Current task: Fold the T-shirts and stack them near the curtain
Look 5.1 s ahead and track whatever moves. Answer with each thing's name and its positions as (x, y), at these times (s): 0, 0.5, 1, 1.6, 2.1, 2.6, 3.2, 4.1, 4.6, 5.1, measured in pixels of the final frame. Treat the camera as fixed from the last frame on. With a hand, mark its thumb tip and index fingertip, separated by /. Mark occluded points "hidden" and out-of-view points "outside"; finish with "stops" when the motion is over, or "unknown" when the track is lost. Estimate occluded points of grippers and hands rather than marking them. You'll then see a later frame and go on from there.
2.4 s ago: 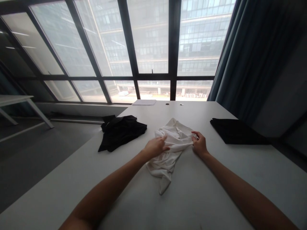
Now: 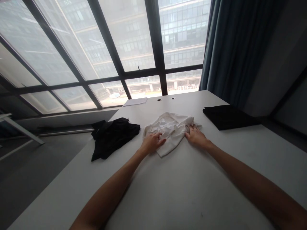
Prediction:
white T-shirt: (172, 131) (173, 132) (173, 129) (172, 130) (168, 138) (161, 142) (163, 141) (179, 152) (185, 149) (188, 148)
left hand: (166, 139)/(163, 135) (165, 139)/(167, 134) (171, 145)/(170, 135) (161, 140)/(162, 142) (141, 140)/(144, 143) (183, 173)/(187, 152) (180, 163)/(183, 165) (171, 149)/(172, 141) stops
right hand: (186, 133)/(190, 126) (180, 137)/(182, 135) (187, 131)/(185, 126) (184, 131)/(181, 132) (175, 154)/(172, 153) (199, 139)/(195, 136) (192, 115)/(191, 118) (193, 144)/(188, 135) (220, 156)/(214, 148) (275, 145)/(269, 143)

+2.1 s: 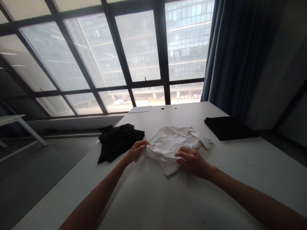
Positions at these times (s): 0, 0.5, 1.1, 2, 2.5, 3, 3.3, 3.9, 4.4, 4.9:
white T-shirt: (172, 144) (165, 148) (166, 148) (181, 159) (187, 157) (190, 156) (191, 156) (190, 164) (184, 167) (181, 165)
left hand: (147, 145)/(149, 148) (185, 180)/(189, 159) (182, 168)/(185, 171) (174, 156)/(174, 148) (172, 154)/(172, 147) (173, 154)/(172, 147) (172, 153)/(172, 147) (172, 168)/(173, 155) (149, 157)/(157, 147) (159, 154)/(163, 147)
right hand: (178, 159)/(175, 158) (200, 147)/(196, 145) (194, 125)/(192, 127) (194, 152)/(190, 143) (220, 165)/(215, 157) (273, 156)/(268, 155) (249, 158)/(243, 150) (229, 197)/(218, 178) (197, 169)/(193, 160) (200, 163)/(197, 156)

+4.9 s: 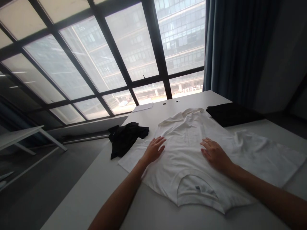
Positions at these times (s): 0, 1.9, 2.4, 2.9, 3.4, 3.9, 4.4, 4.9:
white T-shirt: (184, 153) (186, 151) (184, 149) (187, 152) (183, 147) stops
left hand: (163, 146)/(166, 139) (165, 118)/(163, 116) (165, 118)/(163, 115) unknown
right hand: (203, 150)/(200, 144) (191, 109)/(193, 108) (189, 112)/(193, 110) (194, 107)/(198, 108) (183, 117)/(186, 113) (187, 146)/(184, 139) (203, 133)/(203, 128) (203, 126)/(208, 122)

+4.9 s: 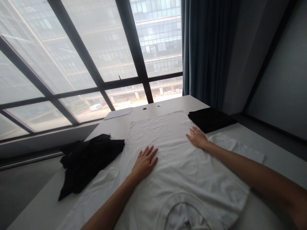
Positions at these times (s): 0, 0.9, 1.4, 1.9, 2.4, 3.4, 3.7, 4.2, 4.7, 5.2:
white T-shirt: (170, 161) (173, 171) (171, 171) (167, 174) (167, 174) (169, 172) (170, 174) (170, 172) (171, 175) (168, 175)
left hand: (157, 158)/(157, 149) (150, 198)/(154, 179) (145, 176)/(145, 163) (141, 172)/(142, 162) (112, 151)/(112, 148) (150, 170)/(150, 157) (170, 167)/(169, 156) (141, 171)/(141, 162) (175, 221)/(176, 193) outside/(170, 208)
right hand: (187, 135)/(191, 129) (221, 154)/(219, 145) (190, 162)/(187, 151) (191, 162)/(188, 153) (191, 163)/(188, 153) (185, 160)/(182, 150) (172, 166)/(170, 154) (195, 159)/(194, 149) (183, 200)/(177, 180) (200, 205)/(192, 179)

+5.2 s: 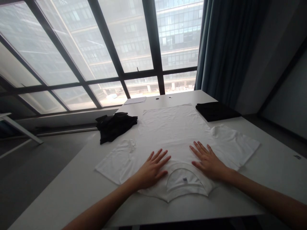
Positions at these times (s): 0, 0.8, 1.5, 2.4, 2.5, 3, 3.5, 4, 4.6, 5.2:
left hand: (167, 174)/(172, 159) (172, 140)/(174, 132) (170, 140)/(171, 134) unknown
right hand: (193, 163)/(190, 148) (183, 140)/(182, 132) (182, 139)/(181, 133) unknown

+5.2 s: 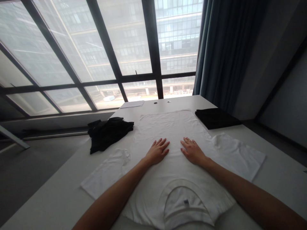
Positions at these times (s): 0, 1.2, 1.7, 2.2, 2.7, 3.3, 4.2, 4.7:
right hand: (182, 149)/(181, 141) (182, 117)/(176, 117) (188, 111)/(183, 110) (190, 108)/(186, 109) (180, 108)/(177, 109) (170, 109)/(166, 111) (193, 108)/(188, 108) (174, 115)/(171, 116)

